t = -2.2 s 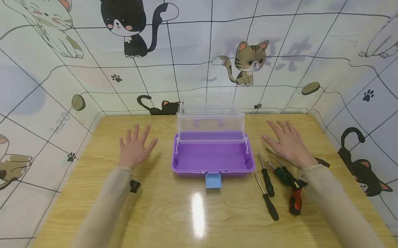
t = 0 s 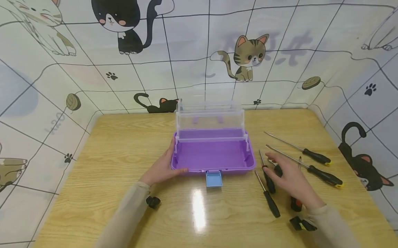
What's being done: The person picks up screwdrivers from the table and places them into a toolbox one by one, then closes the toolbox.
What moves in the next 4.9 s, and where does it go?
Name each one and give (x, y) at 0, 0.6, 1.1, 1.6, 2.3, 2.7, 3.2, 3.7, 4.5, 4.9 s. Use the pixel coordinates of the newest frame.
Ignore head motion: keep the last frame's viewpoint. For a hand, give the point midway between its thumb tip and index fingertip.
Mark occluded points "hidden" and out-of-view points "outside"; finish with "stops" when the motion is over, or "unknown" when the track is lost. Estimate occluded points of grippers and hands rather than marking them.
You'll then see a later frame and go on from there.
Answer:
small black-handled screwdriver: (267, 195) (267, 195) (268, 195) (267, 194) (267, 187) (270, 177) (271, 172) (269, 168) (266, 167) (259, 157)
right hand: (267, 161) (268, 180) (269, 191) (267, 196) (269, 189) (272, 180) (273, 174) (272, 169) (268, 166) (262, 158)

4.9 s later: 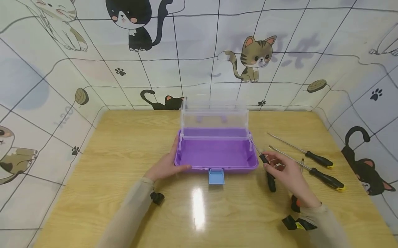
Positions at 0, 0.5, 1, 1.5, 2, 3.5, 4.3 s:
small black-handled screwdriver: (263, 157) (260, 148) (259, 142) (254, 137) (250, 132) (236, 125) (221, 127)
right hand: (265, 158) (263, 149) (262, 142) (257, 137) (253, 132) (239, 125) (224, 127)

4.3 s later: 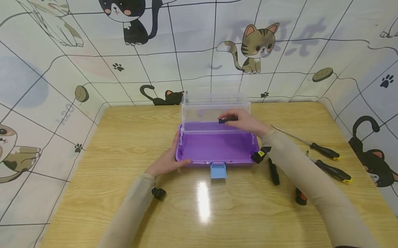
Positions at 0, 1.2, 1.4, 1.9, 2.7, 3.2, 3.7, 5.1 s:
right hand: (225, 121) (226, 120) (227, 119) (233, 119) (256, 124) (271, 131) (275, 144) (276, 166)

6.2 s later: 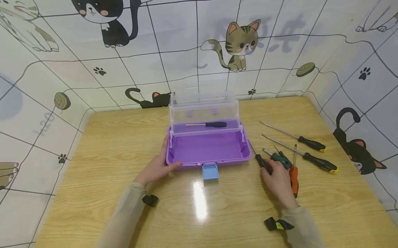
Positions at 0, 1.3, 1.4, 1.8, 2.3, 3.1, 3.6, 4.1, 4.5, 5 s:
screwdriver with ribbed black handle: (260, 160) (264, 150) (264, 150) (266, 147) (265, 145) (259, 137) (256, 135) (254, 133) (252, 133) (243, 131)
right hand: (265, 163) (270, 154) (271, 154) (271, 151) (270, 149) (265, 140) (263, 137) (262, 136) (259, 136) (251, 134)

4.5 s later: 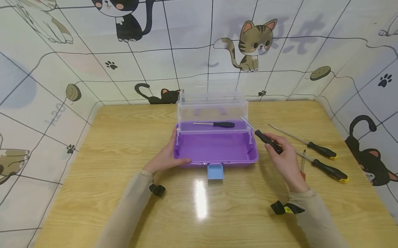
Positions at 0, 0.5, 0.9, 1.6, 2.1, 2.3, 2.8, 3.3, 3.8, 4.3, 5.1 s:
screwdriver with ribbed black handle: (261, 136) (253, 133) (249, 131) (243, 127) (239, 124) (236, 122) (229, 121) (223, 120) (220, 118) (219, 117) (216, 119)
right hand: (268, 139) (261, 136) (256, 134) (251, 129) (247, 126) (244, 125) (237, 124) (231, 122) (229, 119) (227, 118) (226, 118)

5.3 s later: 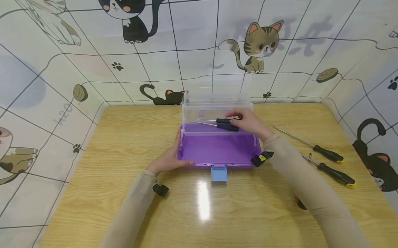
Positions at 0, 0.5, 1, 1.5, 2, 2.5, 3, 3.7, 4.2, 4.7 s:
right hand: (231, 119) (234, 119) (238, 120) (244, 119) (248, 118) (255, 121) (263, 126) (276, 137) (286, 147) (288, 153)

